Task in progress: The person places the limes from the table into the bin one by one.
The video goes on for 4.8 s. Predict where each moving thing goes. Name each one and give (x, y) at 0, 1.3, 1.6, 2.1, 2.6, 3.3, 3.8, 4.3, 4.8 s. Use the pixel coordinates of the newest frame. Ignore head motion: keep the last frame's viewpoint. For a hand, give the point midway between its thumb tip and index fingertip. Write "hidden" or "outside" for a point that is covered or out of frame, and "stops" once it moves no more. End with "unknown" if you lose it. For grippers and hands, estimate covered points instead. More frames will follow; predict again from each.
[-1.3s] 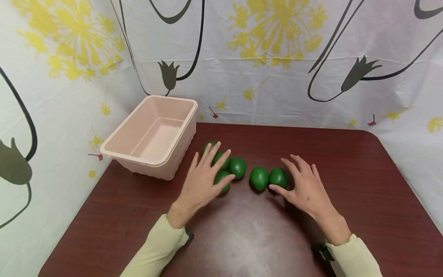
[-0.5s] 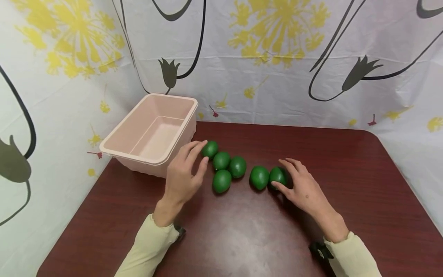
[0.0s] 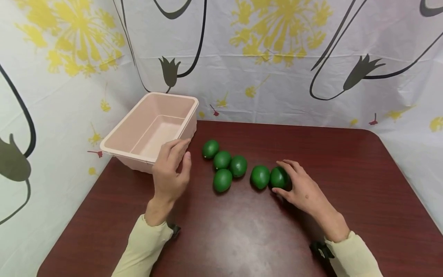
green lime: (280, 178) (281, 180) (283, 178) (283, 176) (283, 174) (279, 170) (275, 166) (271, 164) (267, 163)
left hand: (192, 146) (143, 143) (138, 143) (133, 145) (128, 144) stops
right hand: (280, 176) (283, 179) (283, 177) (283, 175) (282, 172) (281, 169) (276, 165) (271, 164) (267, 163)

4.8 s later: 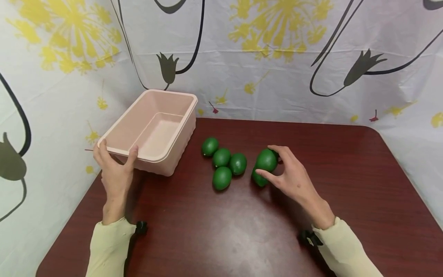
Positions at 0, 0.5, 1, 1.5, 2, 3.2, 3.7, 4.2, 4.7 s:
green lime: (267, 161) (259, 159) (252, 156) (245, 155) (238, 154) (220, 151) (216, 148) (210, 144) (205, 144)
right hand: (267, 161) (260, 158) (253, 156) (246, 155) (238, 154) (221, 151) (216, 148) (210, 144) (205, 143)

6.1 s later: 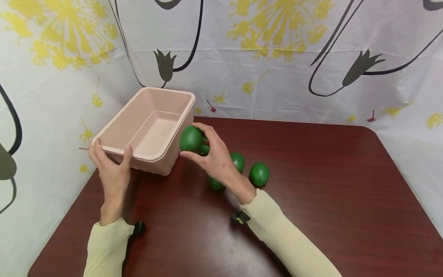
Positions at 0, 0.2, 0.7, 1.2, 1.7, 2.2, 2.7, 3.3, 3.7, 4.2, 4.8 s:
green lime: (191, 139) (189, 140) (180, 142) (175, 142) (166, 145) (162, 144) (157, 145) (155, 142) (177, 124) stops
right hand: (191, 138) (189, 139) (181, 141) (176, 142) (168, 144) (165, 143) (159, 143) (159, 140) (164, 142) (173, 146) (191, 145)

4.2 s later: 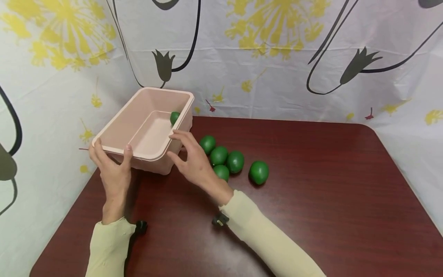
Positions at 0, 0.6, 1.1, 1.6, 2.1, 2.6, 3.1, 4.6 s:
right hand: (173, 145) (190, 144) (205, 144) (219, 145) (229, 146) (240, 148) (245, 152) (253, 168)

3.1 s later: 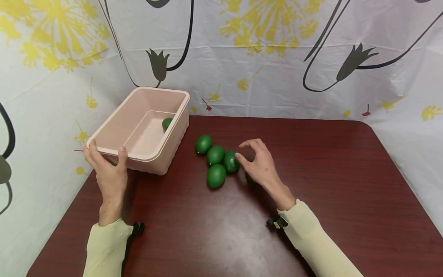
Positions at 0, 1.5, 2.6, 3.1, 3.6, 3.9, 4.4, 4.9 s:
green lime: (251, 177) (251, 177) (254, 170) (254, 167) (252, 162) (248, 159) (243, 156) (237, 154)
right hand: (242, 151) (250, 167) (255, 170) (255, 165) (253, 161) (250, 158) (245, 155) (240, 154)

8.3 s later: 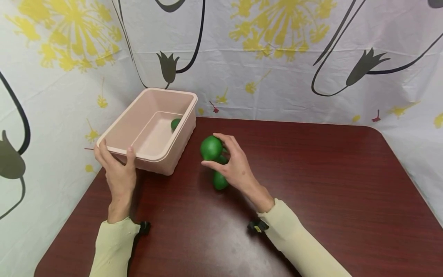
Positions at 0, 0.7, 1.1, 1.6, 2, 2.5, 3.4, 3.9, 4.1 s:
green lime: (211, 148) (207, 147) (203, 147) (201, 147) (198, 147) (195, 146) (190, 144) (186, 141) (184, 141)
right hand: (212, 148) (207, 147) (204, 148) (201, 148) (199, 147) (196, 146) (191, 143) (188, 141) (186, 141)

